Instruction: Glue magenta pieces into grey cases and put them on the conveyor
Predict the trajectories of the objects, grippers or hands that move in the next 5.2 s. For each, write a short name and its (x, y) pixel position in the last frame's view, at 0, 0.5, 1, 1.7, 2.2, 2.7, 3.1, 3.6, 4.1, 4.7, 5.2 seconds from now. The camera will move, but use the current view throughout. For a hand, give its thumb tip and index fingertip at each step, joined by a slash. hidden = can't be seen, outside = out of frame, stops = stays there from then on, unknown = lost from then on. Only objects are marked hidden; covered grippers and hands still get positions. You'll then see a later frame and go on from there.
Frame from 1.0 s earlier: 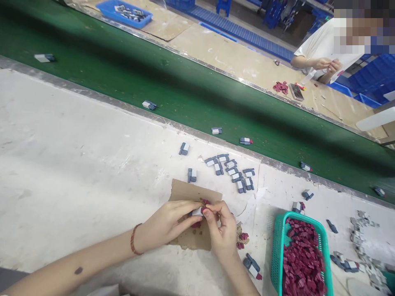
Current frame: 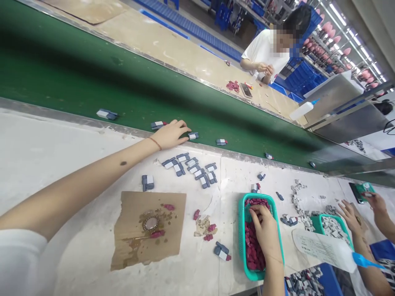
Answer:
grey case: (193, 136) (204, 138) (166, 152) (117, 198) (128, 210) (127, 214) (126, 215) (139, 211) (173, 128) (189, 130) (189, 130)
grey case: (107, 114) (107, 114) (107, 114) (107, 114) (107, 114) (107, 114) (107, 114) (107, 114) (107, 114) (225, 143) (141, 176)
magenta piece: hidden (231, 208) (165, 209) (134, 216) (138, 206) (138, 208) (134, 212) (151, 211) (181, 131) (195, 132) (195, 132)
magenta piece: hidden hidden hidden hidden hidden hidden hidden hidden hidden (250, 207) (217, 209)
left hand: (188, 137)/(190, 132) (203, 141)/(205, 138) (177, 158)/(175, 152) (130, 202)/(133, 197) (141, 214)/(137, 212) (141, 220)/(141, 213) (141, 222)/(144, 213) (151, 217)/(154, 213) (175, 129)/(173, 128) (218, 146)/(219, 143) (161, 180)/(153, 178)
right hand: (251, 209)/(249, 211) (235, 202)/(233, 203) (172, 209)/(175, 211) (152, 217)/(144, 229) (159, 204)/(159, 209) (156, 212)/(152, 210) (157, 214)/(147, 220) (161, 218)/(147, 220) (246, 211)/(242, 208) (250, 210)/(248, 205) (215, 208)/(215, 204)

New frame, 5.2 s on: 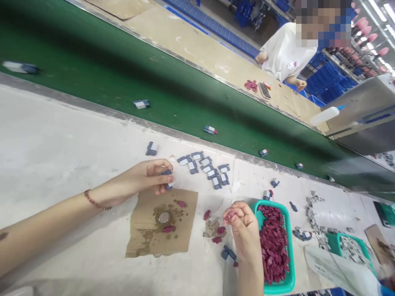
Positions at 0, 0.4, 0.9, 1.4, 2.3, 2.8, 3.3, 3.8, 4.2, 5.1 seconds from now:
grey case: (167, 177) (145, 201) (147, 202) (150, 211) (144, 217) (169, 201) (200, 128) (210, 132) stops
grey case: (142, 104) (142, 104) (142, 104) (142, 104) (142, 104) (142, 104) (142, 104) (234, 136) (201, 184) (137, 190)
magenta piece: (230, 215) (153, 210) (145, 208) (149, 208) (133, 211) (175, 202) (200, 161) (216, 134) stops
magenta piece: hidden hidden hidden hidden hidden hidden hidden (264, 219) (251, 222) (160, 212)
left hand: (179, 180)/(171, 176) (144, 201)/(145, 196) (145, 205)/(141, 199) (149, 213)/(156, 208) (151, 219)/(159, 216) (171, 198)/(178, 197) (202, 125)/(198, 121) (225, 137)/(226, 134) (200, 171)/(196, 178) (153, 196)/(158, 192)
right hand: (230, 214)/(229, 209) (168, 214)/(167, 220) (162, 214)/(158, 224) (170, 205)/(170, 213) (160, 214)/(155, 221) (184, 214)/(178, 205) (260, 223)/(254, 214) (264, 221)/(261, 218) (250, 220)/(246, 213) (174, 219)/(159, 225)

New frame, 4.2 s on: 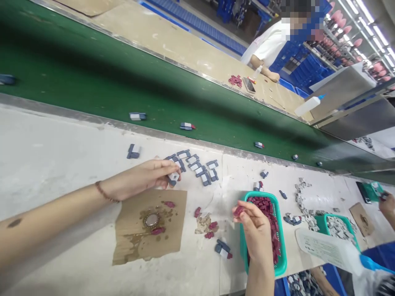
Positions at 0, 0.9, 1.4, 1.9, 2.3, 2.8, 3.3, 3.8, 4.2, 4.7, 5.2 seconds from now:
grey case: (174, 177) (145, 196) (146, 207) (143, 210) (133, 215) (166, 134) (183, 126) stops
grey case: (138, 116) (138, 116) (138, 116) (138, 116) (138, 116) (138, 116) (138, 116) (171, 129) (194, 138) (101, 184) (108, 196)
magenta piece: (238, 211) (144, 213) (143, 206) (138, 205) (134, 211) (177, 135) (185, 131) (192, 128) stops
magenta piece: hidden hidden hidden hidden hidden hidden hidden (244, 205) (194, 207) (131, 216) (130, 214)
left hand: (182, 167)/(181, 174) (135, 197)/(142, 193) (137, 207)/(146, 208) (139, 210)/(145, 215) (137, 215)/(147, 217) (173, 134)/(171, 132) (206, 138)/(210, 129) (226, 143)/(226, 137) (208, 143)/(203, 142) (129, 189)/(135, 180) (135, 200)/(143, 194)
right hand: (238, 209)/(234, 204) (163, 218)/(147, 226) (157, 202)/(158, 206) (151, 205)/(148, 207) (147, 213)/(137, 218) (246, 207)/(239, 202) (251, 203)/(247, 204) (245, 200)/(241, 197) (195, 200)/(198, 212) (143, 214)/(146, 227) (143, 213)/(144, 225)

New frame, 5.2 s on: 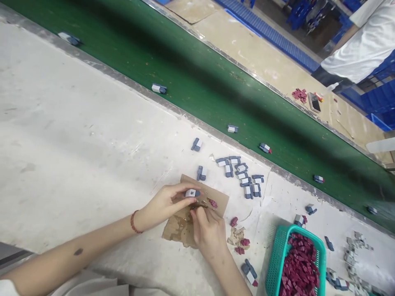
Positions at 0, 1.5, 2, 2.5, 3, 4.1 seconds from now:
grey case: (193, 193) (188, 213) (230, 139) (297, 172) stops
grey case: (233, 128) (233, 128) (233, 128) (297, 170) (274, 185) (186, 199)
magenta piece: (193, 210) (195, 214) (240, 143) (303, 176) stops
magenta piece: hidden hidden hidden (309, 263) (252, 238) (197, 210)
left hand: (196, 198)/(199, 192) (202, 222)/(202, 220) (248, 150)/(241, 147) (277, 165)/(280, 162) (256, 171)/(244, 173) (189, 199)/(192, 205)
right hand: (197, 211)/(193, 220) (204, 211)/(200, 222) (300, 256)/(290, 243) (307, 258)/(300, 251) (249, 236)/(244, 238) (204, 215)/(195, 216)

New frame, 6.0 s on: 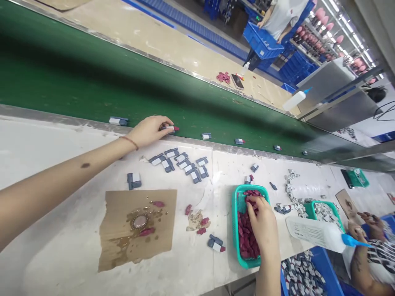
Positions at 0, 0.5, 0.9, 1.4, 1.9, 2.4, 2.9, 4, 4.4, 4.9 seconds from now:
grey case: (168, 127) (258, 141) stops
grey case: (206, 136) (205, 134) (204, 131) (134, 179) (115, 202) (117, 204) (118, 208) (121, 203) (171, 128) (196, 130)
grey case: (118, 121) (118, 121) (118, 121) (118, 121) (118, 121) (118, 121) (118, 121) (118, 121) (118, 121) (166, 141)
magenta piece: (177, 129) (261, 143) stops
magenta piece: hidden hidden (245, 199) (181, 203) (116, 213) (114, 215) (119, 206) (129, 202) (179, 130) (202, 131)
left hand: (175, 129)/(174, 131) (221, 143)/(223, 140) (210, 136)/(211, 133) (131, 164)/(144, 171) (96, 188)/(103, 194) (108, 199)/(109, 199) (115, 211)/(115, 206) (136, 204)/(135, 201) (178, 128)/(177, 129) (234, 150)/(236, 147)
right hand: (247, 202)/(243, 199) (247, 201)/(241, 200) (245, 199)/(241, 198) (189, 202)/(186, 202) (133, 214)/(134, 225) (135, 212)/(133, 227) (142, 201)/(143, 206) (145, 211)/(137, 204) (248, 205)/(244, 200) (245, 200)/(238, 193)

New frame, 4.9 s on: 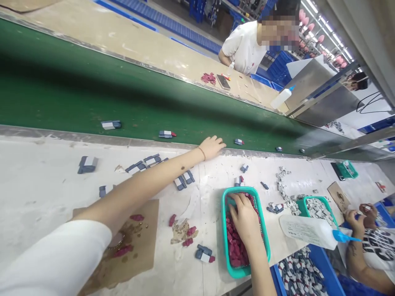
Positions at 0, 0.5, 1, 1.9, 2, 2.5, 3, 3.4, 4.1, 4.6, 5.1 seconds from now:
grey case: (167, 151) (199, 163) (196, 159) stops
grey case: (111, 125) (111, 125) (141, 124) (102, 212) (101, 214) (97, 229) (90, 236) (81, 236) (88, 128) (90, 116) (90, 116)
magenta piece: hidden (234, 197) (157, 219) (75, 233) (75, 233) (78, 222) (65, 229) (73, 228) (95, 127) (103, 115) (103, 115)
magenta piece: hidden hidden hidden hidden hidden hidden hidden hidden hidden (231, 205) (214, 202)
left hand: (221, 151)/(224, 148) (200, 162)/(204, 164) (138, 127)/(138, 121) (72, 216)/(91, 201) (74, 220)/(95, 203) (67, 229)/(99, 226) (87, 234)/(106, 237) (88, 230)/(70, 258) (103, 129)/(104, 127) (88, 145)/(77, 133) (98, 162)/(100, 161)
right hand: (234, 203)/(227, 196) (233, 198)/(228, 199) (171, 212)/(167, 216) (101, 230)/(106, 244) (101, 230)/(106, 244) (108, 217)/(114, 220) (92, 226)/(99, 231) (91, 227)/(104, 245) (220, 200)/(218, 198) (227, 203)/(224, 205) (214, 195)/(212, 201)

